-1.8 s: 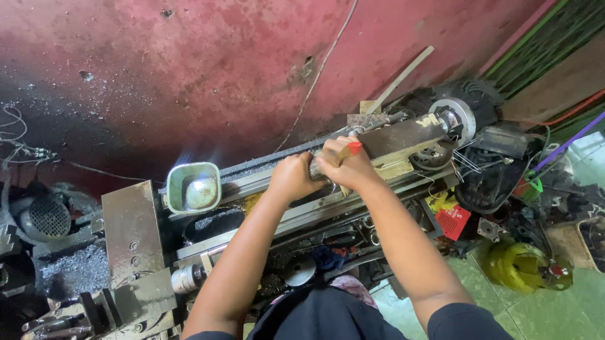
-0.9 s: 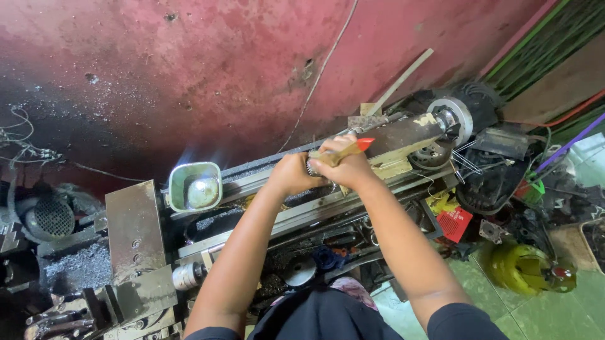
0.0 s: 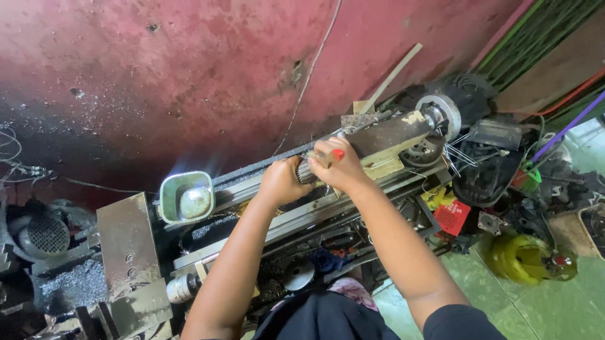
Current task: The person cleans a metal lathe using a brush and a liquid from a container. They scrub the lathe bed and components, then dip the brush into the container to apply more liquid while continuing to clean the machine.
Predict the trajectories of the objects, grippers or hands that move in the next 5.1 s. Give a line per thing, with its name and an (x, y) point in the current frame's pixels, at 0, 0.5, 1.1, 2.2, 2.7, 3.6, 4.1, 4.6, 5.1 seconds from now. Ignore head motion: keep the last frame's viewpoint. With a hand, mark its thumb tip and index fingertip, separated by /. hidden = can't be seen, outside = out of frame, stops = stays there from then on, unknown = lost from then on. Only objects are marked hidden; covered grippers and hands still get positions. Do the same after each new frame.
left hand: (310, 188)/(301, 167) (310, 187)/(298, 171) (306, 187)/(297, 164) (312, 187)/(299, 173) (312, 186)/(301, 171) (312, 186)/(302, 167) (312, 182)/(300, 170) (310, 183)/(300, 180) (313, 182)/(302, 165)

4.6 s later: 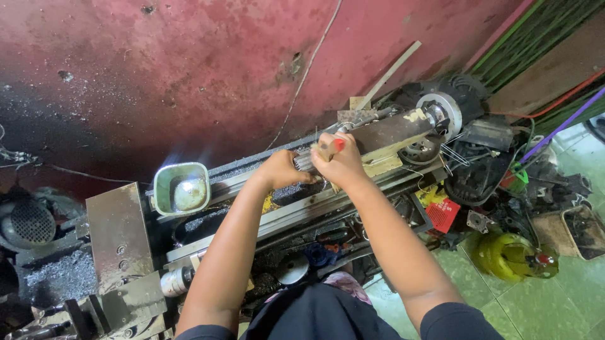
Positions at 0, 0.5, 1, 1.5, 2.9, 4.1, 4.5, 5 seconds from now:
wooden paintbrush with red tip: (331, 150) (330, 152) (330, 154) (333, 150) (335, 156) (336, 165) (342, 144) (340, 144)
left hand: (311, 179)/(300, 175) (314, 177)/(302, 160) (311, 183)/(297, 165) (315, 181)/(300, 170) (315, 184)/(301, 152) (308, 182)/(302, 154) (313, 183)/(300, 159) (315, 181)/(300, 165)
right hand: (312, 154)/(322, 151) (305, 160)/(315, 155) (301, 165)/(309, 157) (302, 162)/(311, 152) (308, 163)/(316, 155) (304, 164)/(315, 159) (309, 153)/(316, 149) (309, 154)/(316, 150)

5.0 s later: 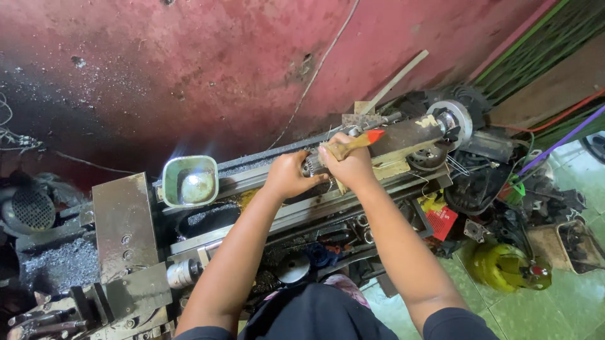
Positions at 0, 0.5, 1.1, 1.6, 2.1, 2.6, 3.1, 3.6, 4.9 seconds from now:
wooden paintbrush with red tip: (352, 144) (348, 145) (355, 143) (349, 142) (345, 146) (344, 156) (347, 155) (346, 161) (361, 161)
right hand: (320, 153)/(327, 149) (319, 155)/(327, 152) (322, 153)/(328, 152) (322, 154)/(330, 151) (323, 156)/(329, 151) (320, 157)/(327, 155) (319, 167)/(329, 155) (318, 169)/(319, 163) (329, 170)/(334, 164)

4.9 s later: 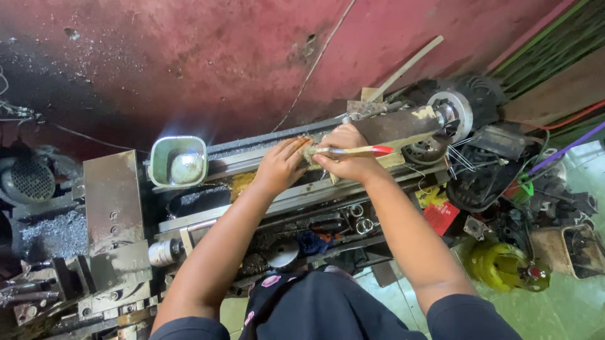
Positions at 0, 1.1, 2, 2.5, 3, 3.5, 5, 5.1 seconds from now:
metal drill chuck: (310, 158) (300, 156) (303, 157) (300, 155) stops
right hand: (315, 158)/(321, 153) (311, 156)/(314, 147) (316, 148)/(322, 141) (313, 149)/(318, 144) (308, 152)/(314, 142) (309, 151)/(314, 145) (308, 150)/(316, 139) (308, 153)/(315, 140)

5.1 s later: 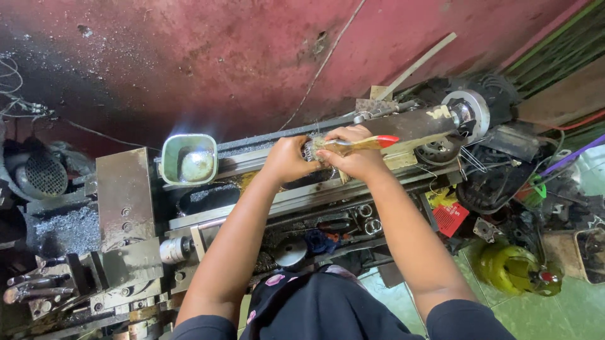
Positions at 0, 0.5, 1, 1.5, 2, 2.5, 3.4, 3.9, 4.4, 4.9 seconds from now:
left hand: (324, 166)/(310, 150) (325, 167)/(315, 136) (318, 168)/(316, 138) (320, 169)/(316, 139) (322, 169)/(317, 139) (320, 167)/(316, 138) (321, 169)/(319, 138) (318, 167)/(316, 138) (322, 168)/(316, 142) (323, 169)/(315, 142)
right hand: (320, 152)/(327, 139) (323, 142)/(334, 136) (322, 148)/(331, 142) (328, 152)/(335, 149) (325, 151)/(330, 145) (325, 149)/(330, 147) (319, 160)/(323, 152) (323, 152)/(330, 146) stops

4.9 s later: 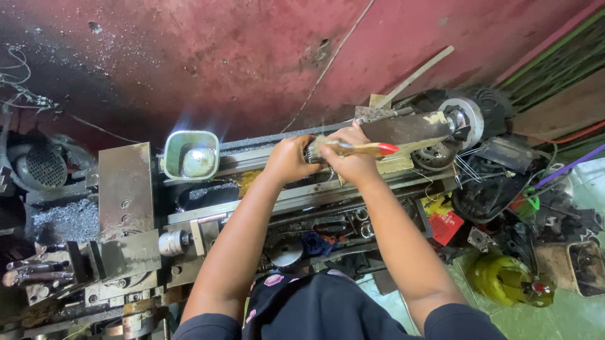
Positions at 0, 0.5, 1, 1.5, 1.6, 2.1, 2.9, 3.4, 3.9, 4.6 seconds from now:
wooden paintbrush with red tip: (354, 148) (348, 152) (355, 150) (353, 157) (346, 168) (349, 166) (352, 160) (353, 159) (349, 161) (357, 155)
right hand: (321, 148)/(329, 142) (315, 150)/(321, 147) (322, 146)/(329, 143) (319, 152)/(323, 147) (313, 162)/(317, 153) (324, 159)/(322, 151) (331, 151)/(337, 148) (333, 149)/(338, 147) (327, 153)/(333, 150) (331, 147)/(339, 145)

